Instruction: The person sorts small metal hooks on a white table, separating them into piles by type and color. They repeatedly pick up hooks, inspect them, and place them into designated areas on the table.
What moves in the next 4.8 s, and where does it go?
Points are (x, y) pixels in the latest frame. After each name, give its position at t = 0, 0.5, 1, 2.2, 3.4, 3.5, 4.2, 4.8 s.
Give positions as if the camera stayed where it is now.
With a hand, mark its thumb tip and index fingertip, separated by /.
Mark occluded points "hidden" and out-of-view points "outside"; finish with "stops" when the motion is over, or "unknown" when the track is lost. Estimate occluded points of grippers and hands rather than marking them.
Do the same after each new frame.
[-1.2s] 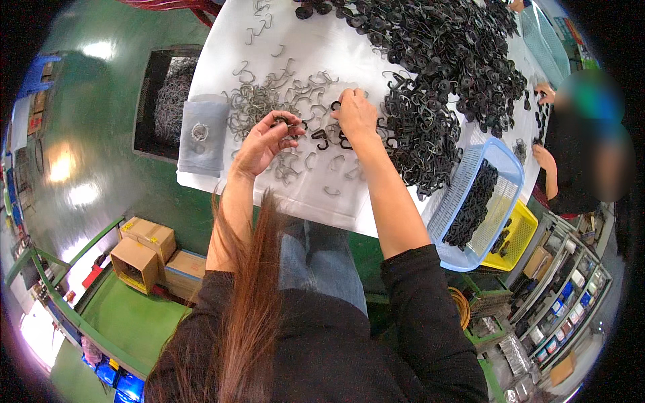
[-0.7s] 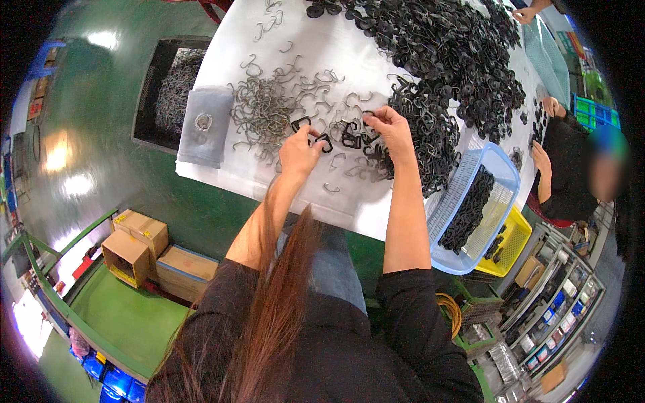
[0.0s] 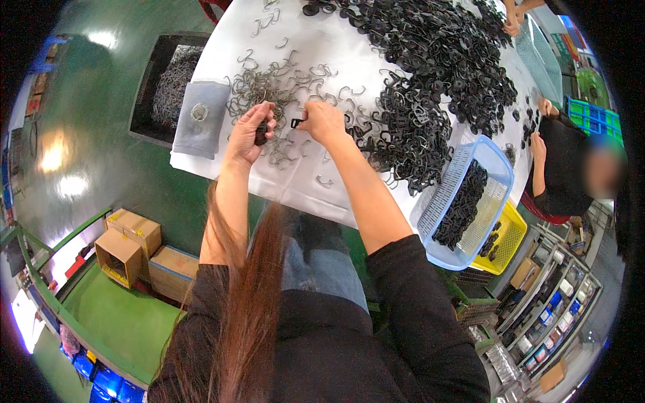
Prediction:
small handful of black hooks: (262, 131) (279, 125) (294, 119) (326, 132) hidden hidden hidden hidden
bunch of black hooks: hidden (383, 123) (394, 136) (378, 154) (359, 146) (353, 142) (340, 130) (340, 130)
black plastic hook: hidden hidden hidden hidden hidden hidden (353, 99) (325, 101)
left hand: (264, 106)/(272, 107) (350, 130)/(336, 115) (304, 107)/(305, 106) (322, 141)/(317, 131) (314, 136)/(317, 114) (315, 135)/(318, 113) (348, 101)/(347, 90) (316, 94)/(323, 90)
right hand: (302, 127)/(312, 119) (381, 126)/(386, 120) (390, 124)/(388, 122) (382, 148)/(383, 151) (360, 161)/(378, 150) (358, 159)/(373, 146) (354, 110)/(363, 93) (359, 123)/(368, 117)

